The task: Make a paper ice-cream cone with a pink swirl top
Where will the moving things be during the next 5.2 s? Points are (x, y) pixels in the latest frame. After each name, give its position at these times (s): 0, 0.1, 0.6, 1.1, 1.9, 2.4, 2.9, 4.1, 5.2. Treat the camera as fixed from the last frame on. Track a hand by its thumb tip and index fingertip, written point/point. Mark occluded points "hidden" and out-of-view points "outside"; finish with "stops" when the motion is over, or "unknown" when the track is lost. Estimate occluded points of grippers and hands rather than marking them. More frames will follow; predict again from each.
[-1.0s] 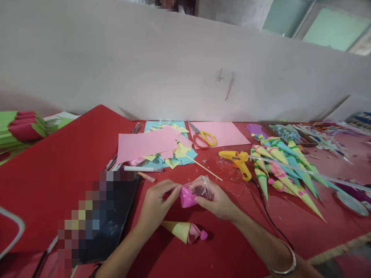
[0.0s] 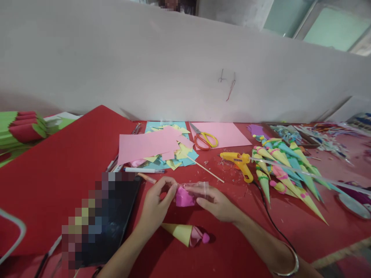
right hand: (197, 201)/(183, 189) (197, 197)/(184, 190) (198, 195)/(185, 191) (195, 212)/(183, 192) (193, 217)/(182, 191) (191, 217)/(179, 192) (192, 216)/(180, 190) (191, 217)/(177, 189) (196, 213)/(182, 189)

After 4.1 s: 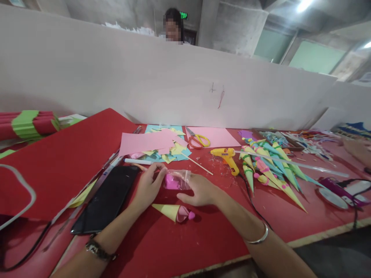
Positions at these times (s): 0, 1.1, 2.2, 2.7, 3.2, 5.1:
clear plastic bag of pink clay: (176, 180) (179, 181) (176, 181) (176, 179) (177, 184) (172, 193)
left hand: (166, 170)/(166, 173) (169, 169)/(169, 173) (168, 168)/(167, 171) (166, 168)/(166, 172) (170, 171)/(171, 174) (169, 169)/(176, 173)
right hand: (178, 198)/(168, 174) (184, 197)/(172, 174) (180, 194)/(169, 177) (184, 188)/(173, 179) (177, 197)/(166, 180) unknown

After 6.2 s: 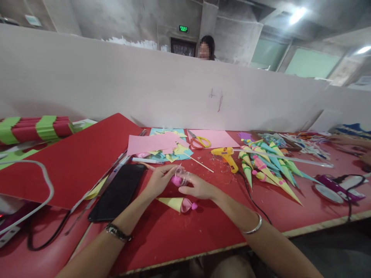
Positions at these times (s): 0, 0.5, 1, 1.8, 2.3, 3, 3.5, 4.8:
clear plastic bag of pink clay: (179, 178) (178, 178) (181, 175) (185, 168) (183, 167) (179, 168) (180, 167) (179, 178)
left hand: (178, 167)/(183, 171) (175, 166)/(177, 171) (172, 162)/(169, 174) (175, 164)/(171, 174) (177, 165)/(174, 173) (183, 170)/(184, 170) (183, 169)/(186, 171) (183, 168)/(185, 176)
right hand: (177, 190)/(170, 174) (177, 191)/(168, 174) (182, 182)/(173, 174) (188, 166)/(182, 169) (185, 168)/(179, 160) (186, 170)/(184, 165) (185, 172)/(183, 166) (181, 182)/(176, 180)

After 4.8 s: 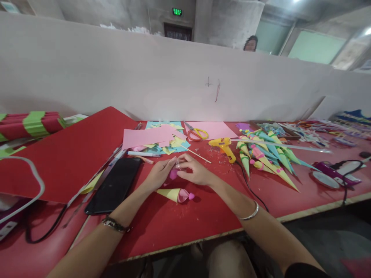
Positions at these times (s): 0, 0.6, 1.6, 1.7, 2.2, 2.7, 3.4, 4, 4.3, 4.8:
clear plastic bag of pink clay: (174, 171) (172, 169) (175, 172) (176, 172) (177, 159) (177, 158) (175, 158) (173, 157) stops
left hand: (178, 160)/(180, 169) (172, 155)/(175, 167) (180, 161)/(186, 164) (180, 160)/(186, 163) (176, 158)/(176, 159) (177, 158)/(175, 165) (171, 155)/(169, 164) (171, 157)/(170, 160) (170, 157)/(172, 157) (170, 157)/(169, 157)
right hand: (177, 174)/(172, 172) (179, 169)/(175, 169) (173, 186)/(170, 187) (173, 186)/(171, 188) (177, 169)/(170, 163) (178, 166)/(171, 164) (184, 163)/(179, 158) (184, 164)/(183, 155) (183, 159)/(181, 155) (184, 161)/(180, 157)

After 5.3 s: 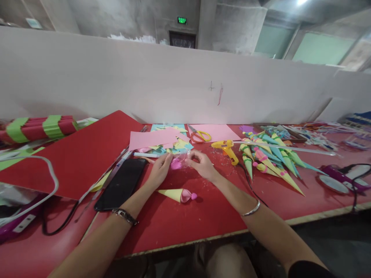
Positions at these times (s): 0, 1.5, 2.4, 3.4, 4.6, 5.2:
left hand: (172, 154)/(174, 162) (173, 154)/(173, 164) (172, 155)/(171, 158) (173, 157)/(170, 153) (182, 161)/(181, 163) (185, 161)/(184, 160)
right hand: (186, 161)/(190, 162) (188, 158)/(185, 158) (190, 155)/(185, 161) (187, 162)/(188, 164) stops

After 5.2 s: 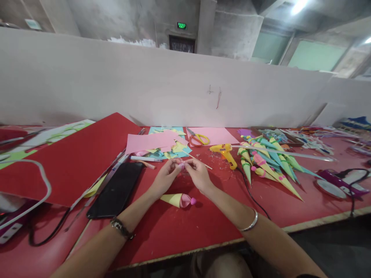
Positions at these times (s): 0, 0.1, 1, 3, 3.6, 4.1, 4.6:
clear plastic bag of pink clay: (180, 166) (180, 166) (181, 165) (171, 176) (175, 167) stops
right hand: (184, 164)/(183, 165) (183, 164)/(182, 165) (184, 165)/(181, 165) (181, 170)/(181, 167) (183, 164)/(184, 160) (187, 161)/(186, 151) (184, 166)/(184, 154)

